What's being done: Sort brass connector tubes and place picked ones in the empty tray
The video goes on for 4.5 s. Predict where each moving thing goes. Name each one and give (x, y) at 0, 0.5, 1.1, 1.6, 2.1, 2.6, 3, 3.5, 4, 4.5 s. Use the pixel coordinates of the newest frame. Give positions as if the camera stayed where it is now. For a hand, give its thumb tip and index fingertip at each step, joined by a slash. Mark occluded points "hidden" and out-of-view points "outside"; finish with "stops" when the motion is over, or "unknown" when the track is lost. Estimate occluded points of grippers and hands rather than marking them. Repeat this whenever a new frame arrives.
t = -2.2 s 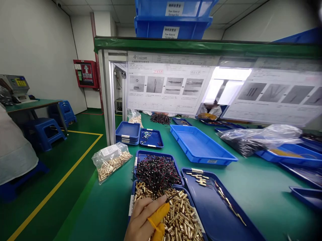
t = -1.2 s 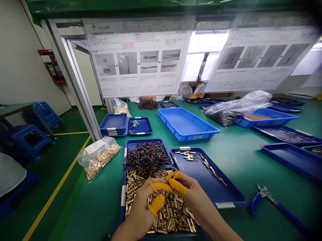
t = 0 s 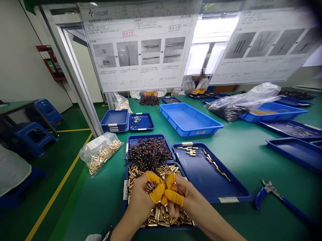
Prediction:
handful of brass connector tubes: (150, 187) (150, 189) (155, 191) (151, 186) (151, 188) (152, 189) (153, 189) (154, 190) (150, 184) (152, 197)
left hand: (167, 189)/(160, 188) (164, 186)/(162, 188) (159, 192)/(161, 195) (156, 183)/(161, 179) (155, 184)/(163, 182) (153, 186)/(165, 187) (155, 186)/(166, 188) (157, 189)/(163, 185) (156, 182)/(159, 179) (160, 195)/(167, 201)
right hand: (159, 189)/(164, 193) (160, 192)/(168, 195) (171, 183)/(174, 187) (168, 187)/(170, 195) (167, 186)/(169, 194) (167, 187)/(167, 185) (168, 187)/(168, 184) (166, 186)/(169, 186) (171, 181)/(168, 185) (162, 206)/(172, 201)

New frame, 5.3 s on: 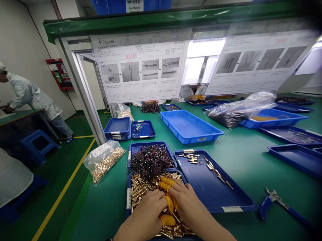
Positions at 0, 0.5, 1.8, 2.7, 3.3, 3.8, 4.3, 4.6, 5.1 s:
handful of brass connector tubes: (153, 198) (151, 193) (152, 197) (150, 193) (151, 195) (152, 197) (152, 198) (155, 203) (156, 203)
left hand: (163, 214)/(166, 217) (161, 189)/(165, 186) (167, 195)/(165, 194) (164, 192)/(165, 191) (163, 191)/(167, 191) (160, 191)/(166, 195) (160, 197)/(164, 200) (164, 198)/(166, 203) (145, 187)/(153, 184)
right hand: (180, 199)/(159, 192) (168, 190)/(169, 187) (162, 198)/(166, 200) (169, 195)/(173, 203) (170, 198)/(170, 203) (167, 197)/(170, 197) (167, 201)/(173, 202) (165, 198)/(169, 194) (175, 184)/(175, 181)

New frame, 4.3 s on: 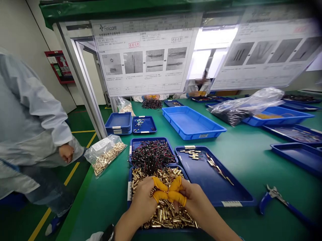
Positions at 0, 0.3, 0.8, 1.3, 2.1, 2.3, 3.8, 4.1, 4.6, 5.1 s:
handful of brass connector tubes: (153, 191) (156, 196) (157, 196) (159, 197) (154, 189) (153, 189) (152, 191) (153, 191) (159, 195) hidden
left hand: (161, 190)/(165, 193) (165, 191)/(167, 196) (146, 181)/(154, 177) (165, 192)/(168, 192) (163, 185)/(163, 187) (163, 185)/(162, 187) (170, 188)/(170, 189) (168, 193)/(169, 191) (172, 196)/(172, 195) (177, 218)/(177, 212)
right hand: (168, 194)/(174, 196) (166, 192)/(170, 187) (177, 178)/(176, 175) (167, 184)/(167, 185) (166, 190)/(169, 193) (163, 190)/(168, 191) unknown

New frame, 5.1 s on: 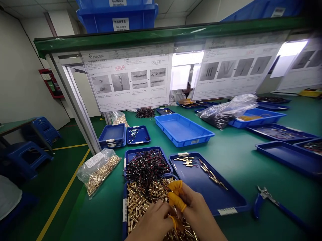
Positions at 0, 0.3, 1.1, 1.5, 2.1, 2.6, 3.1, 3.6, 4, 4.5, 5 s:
handful of brass connector tubes: hidden hidden (144, 199) (146, 198) (148, 203) (149, 200) (153, 212) hidden hidden hidden hidden
small bunch of brass tubes: hidden hidden hidden (161, 198) (170, 196) (164, 197) (168, 206) (201, 171) hidden hidden hidden
left hand: (175, 236)/(175, 229) (160, 218)/(167, 222) (152, 194)/(156, 197) (156, 195)/(156, 194) (161, 201)/(160, 205) (158, 201)/(160, 199) (162, 211)/(164, 216) (164, 212)/(165, 209) (163, 214)/(163, 213) (149, 219)/(161, 215) (159, 202)/(161, 205)
right hand: (174, 202)/(173, 200) (179, 203)/(174, 203) (166, 203)/(165, 212) (165, 202)/(167, 213) (164, 201)/(166, 205) (165, 203)/(166, 203) (153, 215)/(157, 203) (181, 174)/(188, 172) (166, 188)/(164, 187) (171, 191)/(169, 190) (172, 186)/(165, 176)

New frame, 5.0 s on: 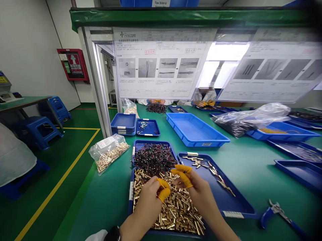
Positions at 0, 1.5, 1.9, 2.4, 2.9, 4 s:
left hand: (166, 190)/(168, 193) (164, 183)/(167, 181) (166, 179)/(163, 180) (167, 185)/(166, 184) (166, 192)/(167, 199) (155, 193)/(159, 198)
right hand: (181, 178)/(175, 168) (169, 190)/(170, 193) (171, 191)/(179, 202) (171, 191)/(174, 198) (177, 193)/(173, 189) (172, 194)/(171, 195)

